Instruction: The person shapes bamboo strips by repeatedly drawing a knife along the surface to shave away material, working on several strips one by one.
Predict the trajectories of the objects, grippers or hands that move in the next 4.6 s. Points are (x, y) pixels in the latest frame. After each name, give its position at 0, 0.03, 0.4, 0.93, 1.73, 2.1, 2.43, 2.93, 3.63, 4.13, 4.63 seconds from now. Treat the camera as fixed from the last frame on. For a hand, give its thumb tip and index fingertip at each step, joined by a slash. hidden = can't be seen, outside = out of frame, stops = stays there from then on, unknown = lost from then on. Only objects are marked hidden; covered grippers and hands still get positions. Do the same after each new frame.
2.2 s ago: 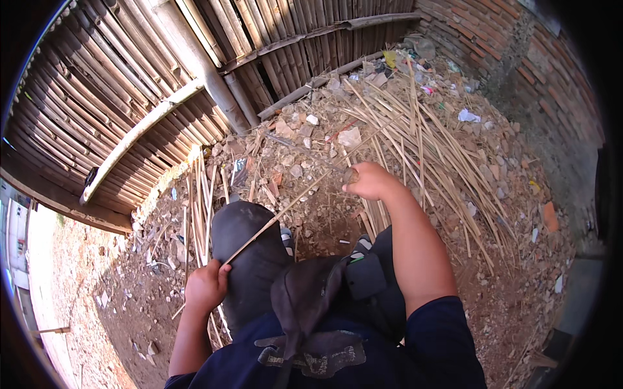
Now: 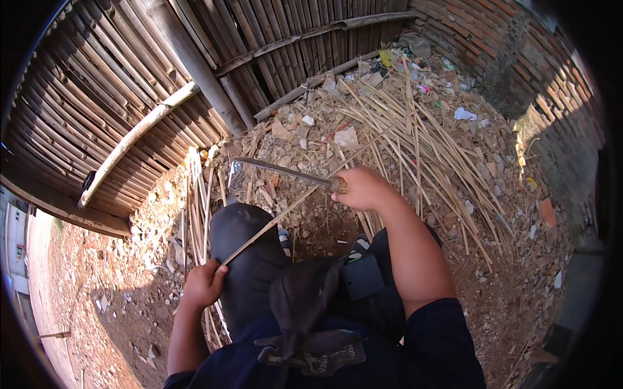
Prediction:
long knife with wooden handle: (292, 173) (289, 177) (303, 167) (373, 122) (368, 106) (434, 87) (466, 150) (414, 214) hidden hidden hidden
thin bamboo strip: (275, 220) (275, 221) (274, 217) (250, 218) (197, 256) hidden hidden hidden hidden hidden hidden
long pale bamboo strip: (416, 131) (416, 131) (416, 131) (416, 131) (416, 131) (416, 131) (416, 131) (416, 131) (416, 144) (401, 131) (402, 129)
left hand: (226, 267)/(216, 275) (226, 267)/(216, 275) (227, 265)/(218, 272) (212, 273)/(205, 281) (199, 278)/(205, 284) (175, 249)/(205, 256) (174, 231)/(213, 233) (179, 222)/(215, 221) (200, 220)/(227, 220) stops
right hand: (338, 196)/(342, 180) (337, 199)/(342, 182) (343, 196)/(346, 176) (383, 149)/(391, 144) (381, 153)/(391, 147) (426, 144)/(434, 140) (444, 190)/(446, 189) (405, 244)/(411, 241) (399, 253)/(406, 250) (406, 244)/(411, 243) (401, 234)/(405, 233)

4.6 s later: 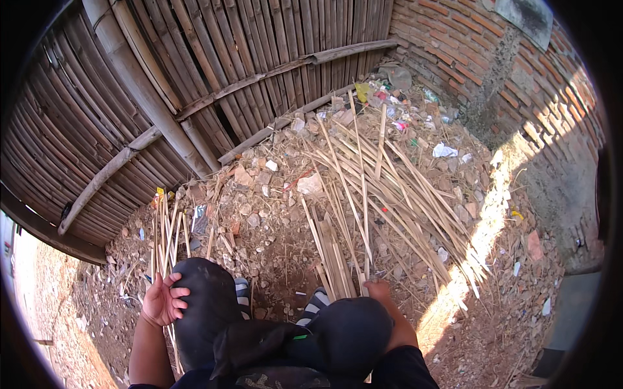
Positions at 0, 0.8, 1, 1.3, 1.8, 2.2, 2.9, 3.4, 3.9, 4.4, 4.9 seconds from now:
long knife with wooden handle: hidden hidden hidden hidden hidden (453, 277) (485, 286) (417, 328) (350, 226) (220, 261) (240, 230)
long pale bamboo strip: (363, 182) (352, 189) (348, 189) (339, 200) (360, 214) (381, 191) (300, 202) (142, 370) (186, 336) (193, 289) (201, 289)
left hand: (155, 272)/(177, 274) (155, 272)/(177, 273) (156, 270)/(179, 272) (156, 272)/(178, 273) (155, 275)/(177, 276) (156, 279)/(176, 278) (174, 305)/(174, 293) (156, 304)/(141, 283) (173, 329)/(163, 327) (174, 326)/(170, 333) (176, 324)/(172, 330)
right hand: (366, 284)/(371, 282) (361, 291)/(370, 285) (362, 294)/(369, 290) (366, 299)/(372, 297) (396, 306)/(405, 306) (419, 309)/(424, 307) (445, 339)/(454, 337) (404, 378)/(421, 369) (380, 314)/(399, 293) (271, 281)/(273, 263) (280, 263)/(283, 246)

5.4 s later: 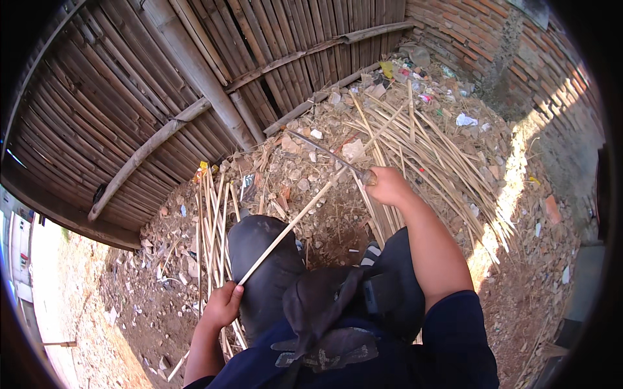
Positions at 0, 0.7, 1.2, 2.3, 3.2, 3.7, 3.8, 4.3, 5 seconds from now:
long knife with wooden handle: (333, 157) (295, 197) (297, 191) (295, 201) (296, 204) (305, 185) (318, 176) (305, 191) (332, 157)
right hand: (362, 192)/(365, 181) (347, 208)/(348, 195) (348, 207)/(346, 192) (343, 213)/(345, 199) (344, 218)/(344, 202) (349, 213)/(351, 198) (353, 205)/(356, 191) (352, 213)/(353, 197) (360, 197)/(365, 181)

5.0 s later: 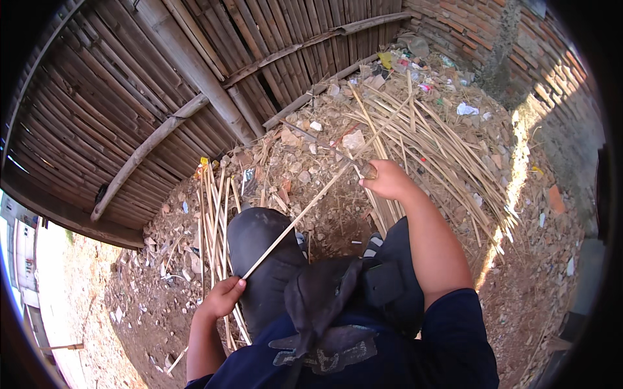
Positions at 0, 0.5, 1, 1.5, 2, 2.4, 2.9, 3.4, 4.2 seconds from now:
long knife with wooden handle: (329, 148) (329, 148) (313, 165) (302, 184) (304, 176) (316, 167) (327, 152) (322, 164) (320, 164)
right hand: (359, 186)/(364, 171) (358, 187)/(362, 173) (354, 195)/(355, 177) (350, 203)/(351, 187) (352, 198)/(354, 182) (356, 191)/(358, 178) (362, 184)/(367, 170) (357, 193)/(359, 177) (357, 192)/(360, 179)

